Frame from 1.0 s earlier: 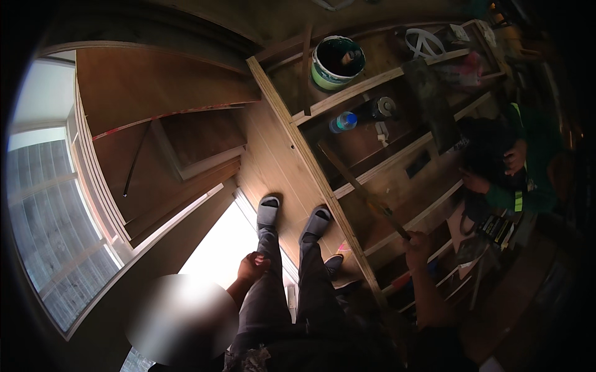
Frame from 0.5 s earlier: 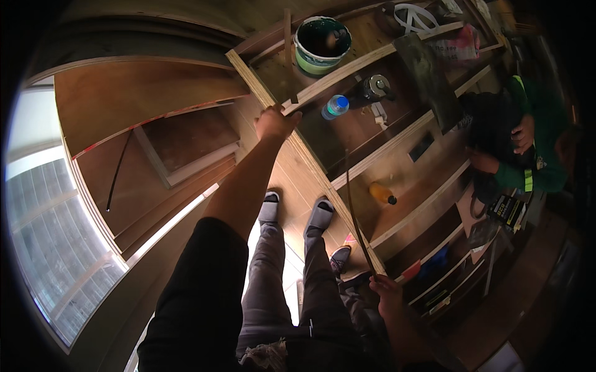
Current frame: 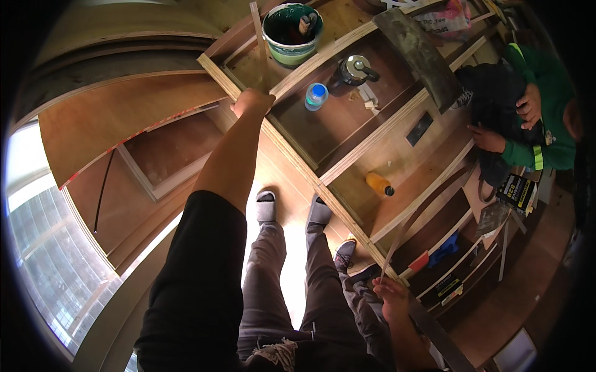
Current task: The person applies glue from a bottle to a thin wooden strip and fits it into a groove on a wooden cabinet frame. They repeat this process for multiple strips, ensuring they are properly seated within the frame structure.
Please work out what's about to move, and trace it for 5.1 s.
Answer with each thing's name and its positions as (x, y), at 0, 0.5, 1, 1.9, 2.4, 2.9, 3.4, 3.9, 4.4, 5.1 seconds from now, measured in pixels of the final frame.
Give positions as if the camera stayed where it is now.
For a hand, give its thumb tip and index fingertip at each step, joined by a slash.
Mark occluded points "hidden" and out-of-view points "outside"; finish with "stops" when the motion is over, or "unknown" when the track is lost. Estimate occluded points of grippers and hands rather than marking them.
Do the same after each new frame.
long thin dark wooden strip: (416, 210) (386, 185) (345, 199) (314, 167) (320, 243) (234, 294) (143, 256) (113, 189) (138, 169) (149, 169)
thin brown wooden strip: (261, 49) (261, 61) (219, 186) (217, 340) (193, 340) (184, 327) (131, 296) (107, 226) (122, 189) (138, 184)
left hand: (272, 99)/(258, 98) (258, 110)/(256, 118) (234, 247)/(240, 249) (228, 352)/(226, 356) (207, 353)/(205, 354) (202, 341)/(204, 340) (154, 321)/(157, 320) (123, 256)/(126, 257) (129, 209)/(132, 211) (144, 198)/(145, 200)
right hand: (377, 290)/(379, 280) (368, 290)/(370, 281) (355, 287)/(355, 280) (381, 258)/(379, 251) (388, 269)/(390, 256) (277, 341)/(279, 332) (169, 309)/(169, 301) (124, 239)/(128, 233) (139, 198)/(142, 197) (145, 194)/(151, 189)

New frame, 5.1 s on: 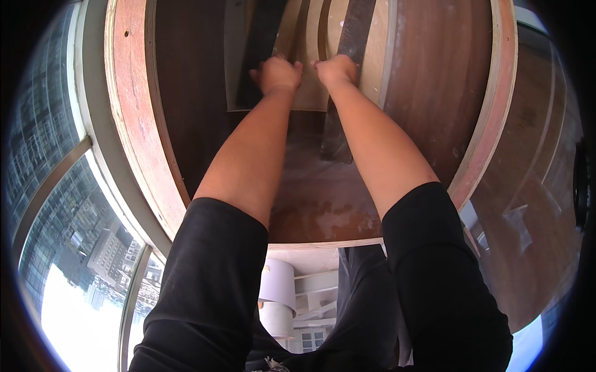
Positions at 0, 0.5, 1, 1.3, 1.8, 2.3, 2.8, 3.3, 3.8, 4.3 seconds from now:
long thin dark wooden strip: (323, 25) (316, 34) (330, 14) stops
thin brown wooden strip: (300, 28) (300, 35) (311, 13) stops
left hand: (297, 64)/(283, 64) (304, 75)/(278, 71) (317, 116)/(304, 106) (281, 285)/(281, 281) (199, 364)/(196, 358) outside outside outside outside outside/(414, 370)
right hand: (314, 63)/(330, 67) (306, 69)/(327, 79) (336, 142)/(344, 141) (362, 273)/(370, 275) (356, 353)/(358, 353) (343, 349)/(337, 353) (300, 331)/(297, 328) (270, 312)/(268, 309) (352, 371)/(346, 371) outside

